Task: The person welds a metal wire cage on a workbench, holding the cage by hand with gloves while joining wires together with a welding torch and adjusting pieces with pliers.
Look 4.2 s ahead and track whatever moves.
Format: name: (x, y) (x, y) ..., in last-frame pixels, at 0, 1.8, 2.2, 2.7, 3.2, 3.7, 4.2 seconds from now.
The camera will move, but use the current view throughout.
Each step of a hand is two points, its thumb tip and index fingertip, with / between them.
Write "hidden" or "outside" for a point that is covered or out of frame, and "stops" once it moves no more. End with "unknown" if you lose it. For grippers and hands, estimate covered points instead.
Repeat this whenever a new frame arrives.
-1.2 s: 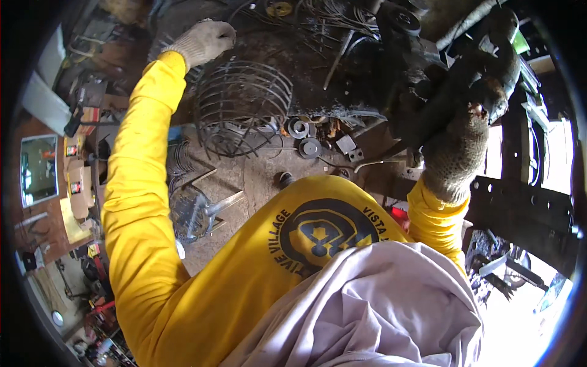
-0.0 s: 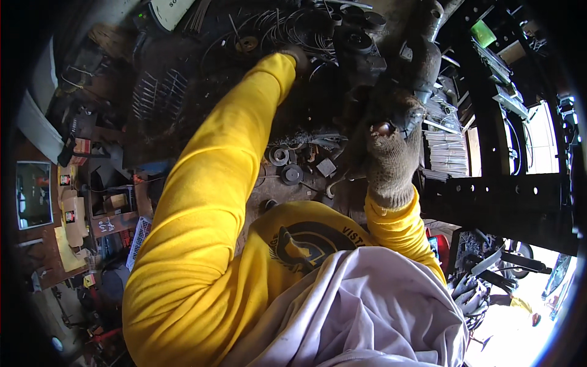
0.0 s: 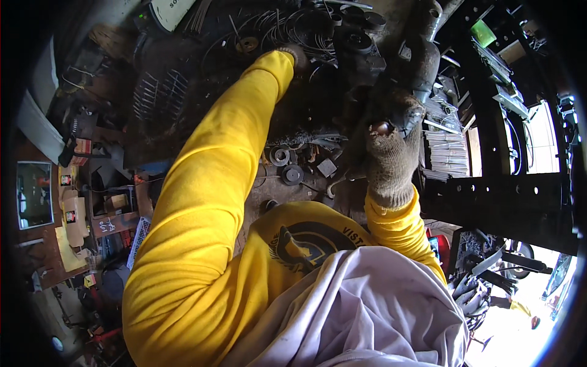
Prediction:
metal chipping hammer: hidden (215, 101) (142, 203) (152, 218) (162, 199) (165, 212) (165, 195)
welding electrode holder with rod: (419, 69) (413, 74) (399, 72) (397, 71) (404, 73) (397, 84) (402, 92)
left hand: (305, 72)/(299, 62) (177, 69)/(185, 57) (139, 231)/(139, 176) (137, 245)/(127, 222) (152, 225)/(145, 208) (155, 231)/(151, 210) (153, 214)/(152, 192)
right hand: (349, 126)/(399, 83) (362, 124)/(381, 88) (365, 123)/(374, 87) (377, 111)/(378, 86) (390, 109)/(388, 91) (370, 120)/(372, 93) (365, 149)/(366, 125)

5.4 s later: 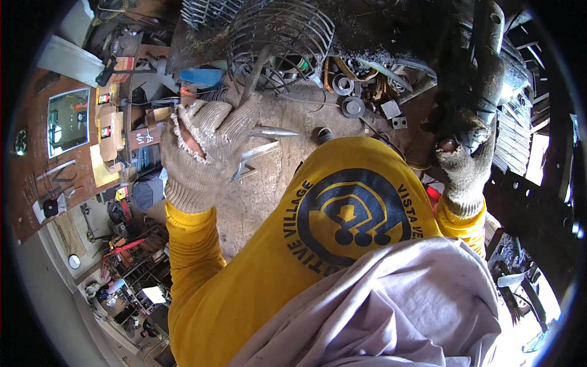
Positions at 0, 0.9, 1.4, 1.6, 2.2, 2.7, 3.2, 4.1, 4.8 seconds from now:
metal chipping hammer: (249, 88) (264, 93) stops
welding electrode holder with rod: (483, 83) (470, 116) (468, 182) (459, 187) (445, 186) (438, 180) (433, 176) stops
left hand: (234, 136)/(254, 105) (258, 141)/(271, 107) (262, 134)/(280, 104) (263, 139)/(280, 108) (259, 140)/(265, 104) (183, 128)/(218, 105) (178, 132)/(230, 116) (181, 131)/(233, 115) (184, 133)/(234, 109)
right hand: (443, 140)/(464, 89) (417, 169)/(468, 114) (412, 211)/(461, 172) (410, 222)/(456, 177) (399, 227)/(439, 179) (397, 219)/(434, 174) (397, 217)/(432, 169) stops

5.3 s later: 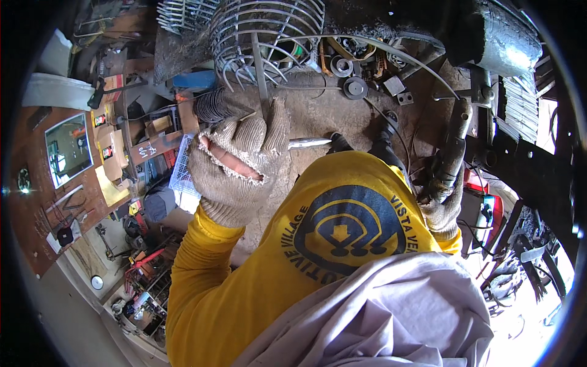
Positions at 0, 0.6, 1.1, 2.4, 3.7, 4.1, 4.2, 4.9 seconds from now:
welding electrode holder with rod: (453, 150) (453, 149) (454, 148) (451, 130) (454, 146) (455, 152) (453, 153) (452, 157)
left hand: (184, 140)/(227, 105) (189, 141)/(227, 109) (180, 137)/(228, 114) (182, 136)/(224, 100) (189, 129)/(236, 105) (188, 137)/(232, 104) (189, 140)/(230, 106) (270, 140)/(268, 98)
right hand: (421, 198)/(455, 146) (415, 199)/(453, 145) (422, 200)/(452, 144) (406, 159)/(457, 120) (412, 185)/(454, 133) (412, 187)/(458, 137) (414, 185)/(456, 139) (425, 187)/(452, 144)

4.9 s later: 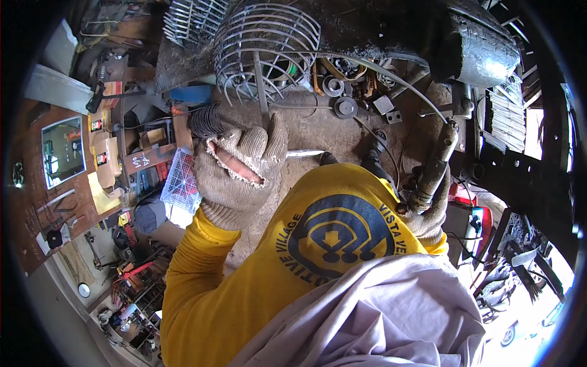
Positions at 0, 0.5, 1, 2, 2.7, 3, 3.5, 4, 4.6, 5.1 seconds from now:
welding electrode holder with rod: (437, 167) (436, 175) (432, 178) (435, 164) (433, 162) (432, 161) (432, 162) (432, 163) (439, 151) (434, 159)
left hand: (265, 152)/(266, 112) (266, 149)/(276, 113) (265, 147)/(265, 109) (191, 145)/(226, 115) (254, 154)/(239, 117) (248, 157)/(238, 123) (186, 147)/(223, 121) unknown
right hand: (411, 196)/(437, 155) (413, 192)/(435, 162) (399, 199)/(437, 158) (401, 205)/(436, 153) (406, 208)/(433, 152) (405, 202)/(432, 150) (408, 194)/(432, 152) (402, 203)/(434, 152) (413, 195)/(431, 150) (405, 204)/(433, 150)

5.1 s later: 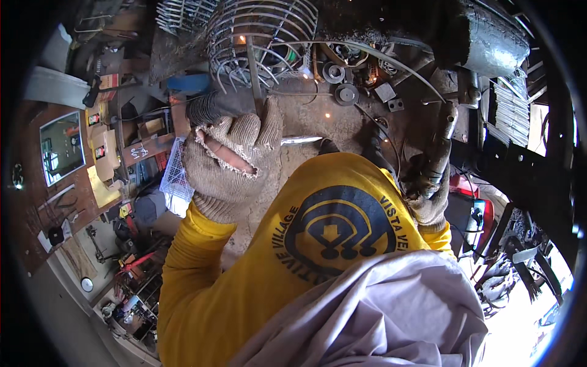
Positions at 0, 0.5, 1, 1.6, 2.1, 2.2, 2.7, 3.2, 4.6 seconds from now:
welding electrode holder with rod: (439, 150) (437, 149) (437, 143) (443, 155) (436, 152) (437, 152) (434, 153) (438, 144) (425, 191)
right hand: (408, 197)/(438, 141) (405, 196)/(434, 141) (414, 190)/(431, 139) (407, 201)/(436, 145) (402, 198)/(433, 142) (402, 197)/(434, 141) (404, 199)/(432, 143) (412, 192)/(433, 141) (391, 201)/(440, 173)

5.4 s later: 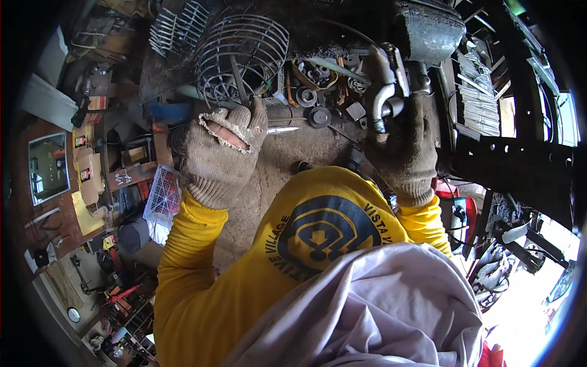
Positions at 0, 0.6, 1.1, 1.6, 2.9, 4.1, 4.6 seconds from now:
metal chipping hammer: (243, 94) (243, 93) (243, 93) (243, 93) (277, 138) (241, 101) (276, 139)
welding electrode holder with rod: (385, 87) (399, 88) (398, 91) (423, 147) (403, 140) (406, 138) (401, 134)
left hand: (244, 130)/(256, 102) (249, 126)/(260, 103) (250, 127)/(257, 108) (248, 135)/(257, 107) (231, 150)/(240, 121) (241, 148)/(245, 115) (228, 152)/(217, 120)
right hand: (368, 144)/(416, 96) (377, 144)/(407, 98) (379, 145)/(424, 100) (385, 191)/(422, 139) (380, 187)/(404, 136) (381, 183)/(403, 134) (382, 180)/(400, 132)

